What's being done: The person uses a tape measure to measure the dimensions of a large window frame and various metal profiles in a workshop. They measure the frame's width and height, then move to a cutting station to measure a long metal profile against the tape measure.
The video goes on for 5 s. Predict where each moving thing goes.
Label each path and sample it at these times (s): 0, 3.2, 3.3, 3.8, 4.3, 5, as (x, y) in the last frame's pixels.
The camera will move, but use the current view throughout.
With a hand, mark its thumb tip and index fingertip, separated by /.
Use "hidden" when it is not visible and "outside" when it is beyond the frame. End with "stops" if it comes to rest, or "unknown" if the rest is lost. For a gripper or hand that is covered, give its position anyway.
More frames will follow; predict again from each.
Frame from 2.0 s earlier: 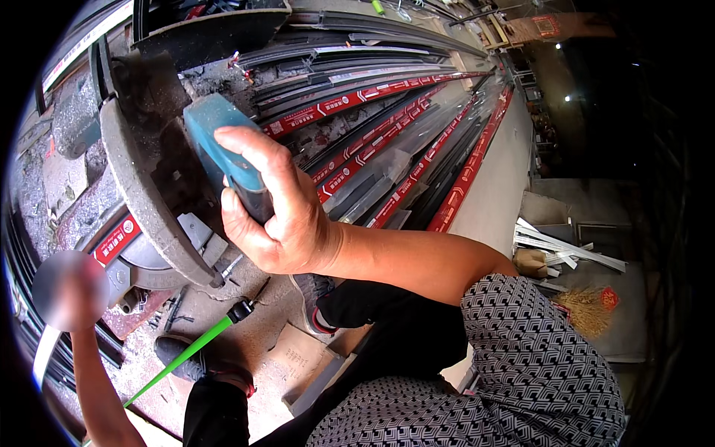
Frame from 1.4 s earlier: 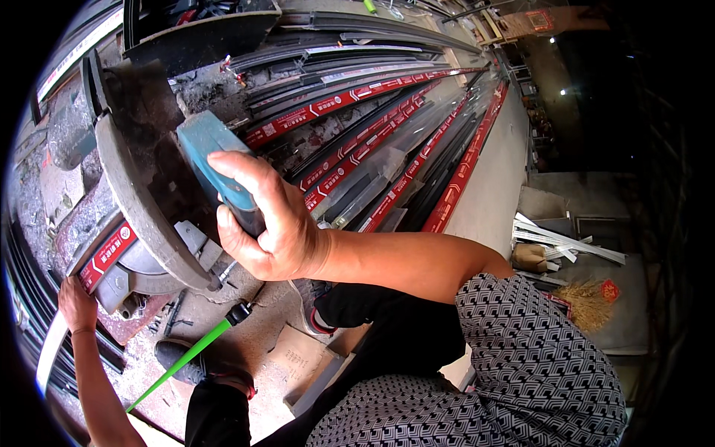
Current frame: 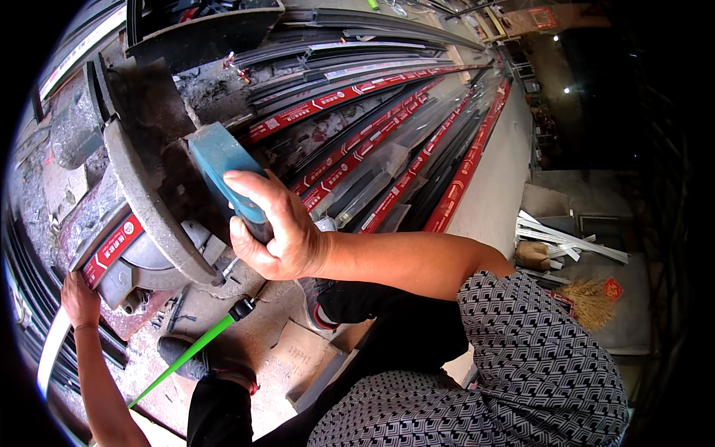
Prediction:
metal profile piece with red film: (64, 317) (56, 368) (52, 353) (43, 339) (43, 349) (37, 347)
miter saw with teal handle: (168, 190) (167, 53) (175, 40) (154, 52) (152, 45) (119, 67)
left hand: (81, 280)/(79, 276) (68, 346)/(60, 343) (67, 353)/(60, 351) (52, 328)/(43, 324) (70, 344)/(52, 334) unknown
right hand: (235, 224)/(237, 174) outside outside outside outside (273, 26)/(275, 10)

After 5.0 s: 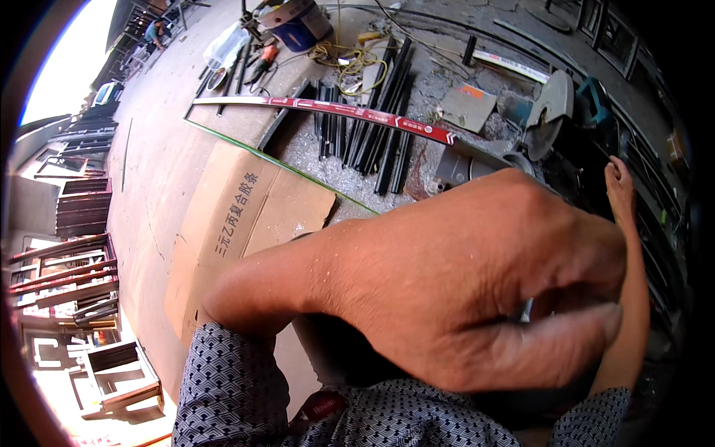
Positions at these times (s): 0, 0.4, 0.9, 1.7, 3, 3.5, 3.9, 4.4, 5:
green tape measure with black case: (466, 270) (466, 270) (466, 270) (432, 259) (509, 308) (505, 303) (505, 289) (516, 280) (525, 272)
left hand: (580, 297)/(560, 285) (575, 336)/(555, 324) (479, 315)/(470, 300) (476, 301)/(472, 283) (468, 269)/(464, 261) (471, 272)/(468, 267) (457, 256)/(450, 252) (446, 249)/(444, 245) (438, 239)/(436, 236)
right hand: (607, 165)/(610, 158) (585, 257)/(582, 252) (496, 291)/(499, 283) (455, 282)/(461, 267) (500, 279)/(502, 280) (494, 309)/(505, 280) (501, 295)/(510, 268) (510, 289)/(515, 260) (519, 279)/(525, 263)

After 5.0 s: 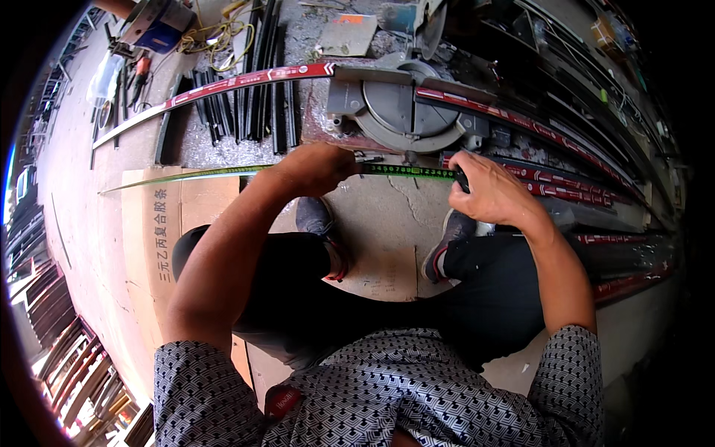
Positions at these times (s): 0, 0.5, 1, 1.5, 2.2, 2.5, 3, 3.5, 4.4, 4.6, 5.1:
green tape measure with black case: (459, 177) (453, 183) (456, 180) (458, 179) (454, 183) (454, 182) (453, 182) (453, 183) (441, 192) (437, 195) (421, 192)
right hand: (457, 186)/(460, 167) (452, 190)/(452, 172) (453, 186)/(452, 172) (459, 184)/(453, 170) (455, 187)/(450, 172) (455, 186)/(449, 172) (452, 187)/(448, 173) (450, 188)/(446, 172) (439, 197)/(435, 184) (434, 203)/(432, 190) (425, 202)/(427, 192)

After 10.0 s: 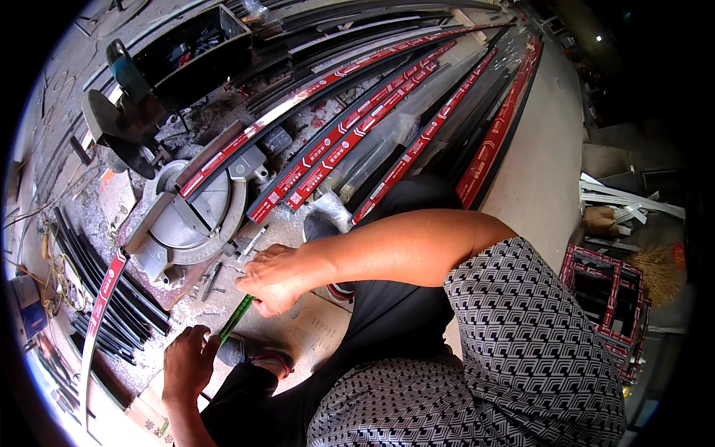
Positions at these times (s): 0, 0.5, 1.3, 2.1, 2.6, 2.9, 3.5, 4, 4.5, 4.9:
green tape measure with black case: (252, 297) (252, 297) (256, 297) (256, 295) (257, 292) (256, 292) (248, 286) (257, 269) (327, 328) (210, 313)
left hand: (215, 342)/(206, 336) (216, 342)/(207, 334) (218, 342)/(210, 336) (218, 341)/(210, 335) (222, 342)/(214, 336) (223, 342)/(213, 338) (227, 337)/(214, 329) (246, 333)/(237, 327) (257, 382)/(267, 382) outside
right hand: (266, 305)/(263, 288) (265, 306)/(262, 288) (266, 304)/(261, 286) (266, 303)/(260, 284) (265, 301)/(258, 283) (259, 302)/(253, 286) (256, 292)/(246, 278) (255, 278)/(251, 269) (325, 337)/(323, 321) (205, 342)/(212, 305)

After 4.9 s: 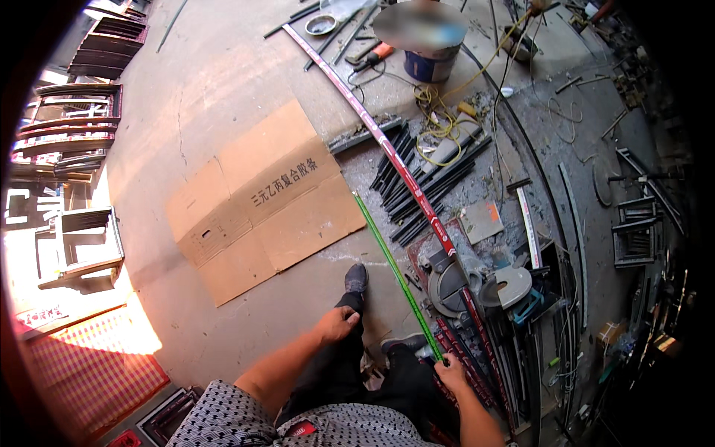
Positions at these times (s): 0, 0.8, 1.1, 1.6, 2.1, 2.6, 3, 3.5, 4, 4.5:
green tape measure with black case: (444, 362) (423, 237) (395, 160) (272, 45) (287, 53) outside outside outside outside outside
left hand: (358, 316)/(355, 317) (242, 270)/(249, 278) (195, 241)/(203, 249) (163, 191)/(168, 198) (127, 100)/(131, 103) (146, 81)/(148, 83) (165, 42)/(166, 44) (174, 7)/(175, 9) outside outside
right hand: (438, 361)/(442, 356) (416, 228)/(419, 229) (379, 156)/(382, 160) (271, 51)/(273, 52) (286, 63)/(283, 65) outside outside outside outside outside

